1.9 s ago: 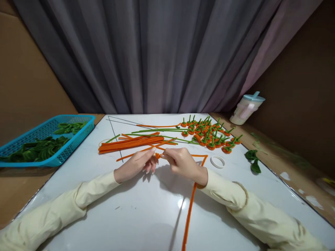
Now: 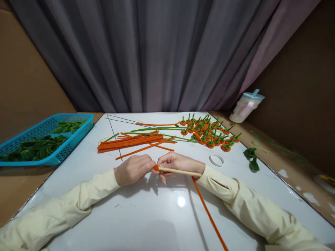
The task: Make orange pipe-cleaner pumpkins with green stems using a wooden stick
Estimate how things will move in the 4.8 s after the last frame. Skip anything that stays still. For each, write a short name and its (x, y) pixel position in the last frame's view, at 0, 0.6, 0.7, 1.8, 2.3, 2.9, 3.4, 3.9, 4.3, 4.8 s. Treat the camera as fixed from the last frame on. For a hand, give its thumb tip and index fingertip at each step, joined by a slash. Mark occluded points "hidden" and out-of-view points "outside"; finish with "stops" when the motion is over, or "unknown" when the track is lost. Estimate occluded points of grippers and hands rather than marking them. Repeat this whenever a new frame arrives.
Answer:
wooden stick: (177, 172) (179, 165) (178, 161) (163, 154) (169, 168) (179, 183) (165, 139) (157, 133) (162, 148) (170, 167)
long orange pipe cleaner: (198, 190) (198, 190) (198, 190) (199, 185) (197, 185) (203, 189) (189, 134) (196, 149) (191, 163) (163, 150)
left hand: (151, 169)/(157, 169) (152, 166)/(159, 168) (153, 165)/(159, 165) (151, 152)/(150, 158) (155, 161)/(154, 170) (149, 180)/(166, 183) (147, 144)/(143, 147) (144, 150)/(140, 145) (147, 145)/(144, 149) (154, 155)/(152, 162)
right hand: (157, 167)/(159, 175) (158, 164)/(160, 171) (158, 164)/(161, 170) (154, 168)/(157, 180) (162, 155)/(166, 165) (162, 167)/(169, 177) (165, 149)/(167, 153) (157, 161)/(156, 158) (160, 165)/(161, 168) (171, 147)/(168, 152)

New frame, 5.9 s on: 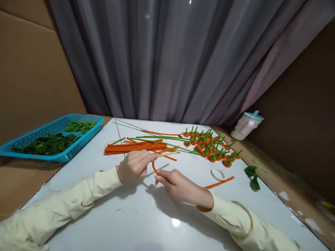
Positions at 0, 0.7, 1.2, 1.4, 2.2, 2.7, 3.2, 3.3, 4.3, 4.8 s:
wooden stick: (164, 154) (175, 175) (174, 177) (171, 172) (189, 188) (164, 157) (174, 177) (182, 183) (169, 165) (181, 188)
long orange pipe cleaner: (208, 187) (169, 165) (195, 189) (166, 167) (166, 174) (159, 163) (165, 168) (167, 170) (195, 168) (197, 161)
left hand: (147, 158)/(159, 157) (156, 170)/(166, 175) (157, 173)/(166, 176) (159, 170)/(166, 171) (160, 174)/(167, 174) (153, 155)/(158, 158) (150, 171)/(157, 176) (152, 174)/(157, 181) (146, 172)/(153, 170) (150, 185)/(155, 187)
right hand: (156, 177)/(162, 187) (173, 157)/(176, 167) (165, 161)/(170, 172) (167, 159)/(172, 169) (167, 166)/(175, 175) (160, 170)/(162, 180) (172, 165)/(173, 172) (172, 162)/(176, 171) (175, 183)/(168, 180) (178, 174)/(171, 177)

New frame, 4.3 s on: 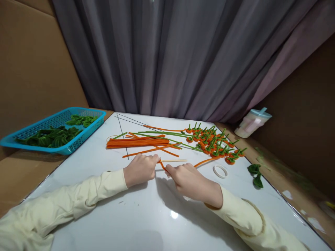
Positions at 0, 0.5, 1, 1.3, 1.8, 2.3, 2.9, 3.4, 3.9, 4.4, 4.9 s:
wooden stick: (171, 161) (183, 184) (187, 178) (185, 180) (180, 159) (169, 149) (168, 150) (178, 173) (173, 157) (168, 153) (168, 149)
long orange pipe cleaner: (198, 165) (200, 158) (204, 160) (203, 161) (208, 166) (204, 177) (205, 181) (207, 156) (193, 158) (189, 160) (190, 160)
left hand: (148, 167)/(155, 165) (152, 180)/(157, 182) (168, 177)/(156, 182) (162, 176)/(156, 183) (162, 163)/(156, 172) (158, 157)/(158, 160) (155, 159)/(158, 159) (156, 173)/(161, 172) (157, 162)/(161, 160) (152, 157)/(159, 153) (155, 158)/(159, 153)
right hand: (177, 178)/(170, 176) (180, 170)/(173, 173) (172, 164)/(174, 171) (171, 164)/(174, 172) (168, 160)/(171, 170) (173, 171)/(169, 175) (172, 175)/(170, 177) (178, 158)/(172, 161) (171, 163)/(169, 165) (167, 170)/(167, 173) (162, 170)/(165, 172)

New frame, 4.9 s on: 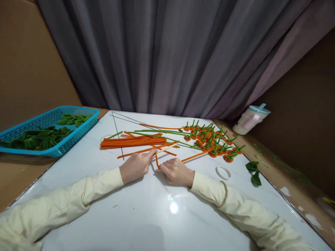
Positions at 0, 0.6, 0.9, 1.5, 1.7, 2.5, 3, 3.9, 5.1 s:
wooden stick: (165, 148) (162, 180) (168, 197) (173, 158) (170, 152) (161, 174) (171, 157) (168, 154) (166, 158)
left hand: (151, 158)/(156, 152) (147, 172)/(148, 178) (156, 183)/(151, 188) (162, 159)/(155, 169) (158, 156)/(155, 163) (146, 167)/(146, 176) (156, 159)/(155, 160) (159, 160)/(164, 160) (155, 169)/(159, 171)
right hand: (159, 170)/(163, 173) (163, 170)/(165, 173) (162, 171)/(164, 174) (167, 165)/(165, 169) (165, 167)/(164, 171) (161, 171)/(162, 174) (166, 161)/(163, 166) (166, 164)/(163, 168) (163, 164)/(165, 168)

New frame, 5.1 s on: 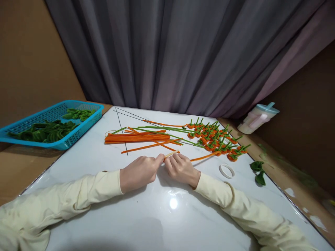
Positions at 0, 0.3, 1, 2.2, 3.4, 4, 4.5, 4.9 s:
wooden stick: (170, 155) (163, 163) (175, 181) (164, 155) (169, 149) (161, 161) (165, 180) (170, 151)
long orange pipe cleaner: (195, 160) (196, 155) (203, 163) (158, 153) (163, 150) (157, 158) (158, 174) (165, 150)
left hand: (159, 165)/(163, 167) (160, 164)/(157, 170) (164, 172)/(157, 178) (146, 154)/(148, 155) (156, 150)/(152, 157) (147, 157)/(144, 163) (155, 168)/(142, 175) (162, 148)/(152, 157)
right hand: (167, 161)/(168, 165) (167, 164)/(169, 167) (162, 173)/(172, 178) (160, 158)/(161, 167) (162, 155)/(160, 166) (160, 161)/(163, 171) (164, 171)/(174, 178) (167, 155)/(173, 162)

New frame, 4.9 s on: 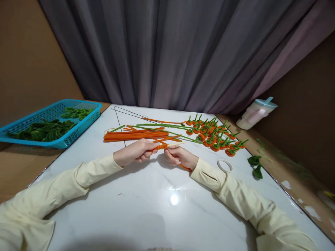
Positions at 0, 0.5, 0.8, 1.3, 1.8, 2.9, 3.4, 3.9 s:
wooden stick: (169, 146) (169, 147) (165, 144) (158, 142) (160, 162) (164, 140) (162, 152) (163, 175)
long orange pipe cleaner: (163, 146) (164, 147) (163, 145) (159, 147) (159, 158) (169, 152) (170, 157) (159, 171)
left hand: (160, 144)/(151, 153) (157, 150)/(153, 154) (156, 148)/(151, 151) (149, 142)/(143, 149) (152, 155)/(141, 162) (154, 146)/(150, 152) (152, 153)/(146, 159) (155, 163)/(143, 172)
right hand: (165, 151)/(171, 157) (163, 151)/(169, 158) (162, 146)/(166, 156) (162, 149)/(162, 156) (163, 152)/(168, 159) (162, 146)/(163, 152) (161, 151)/(164, 158) (163, 166)/(169, 172)

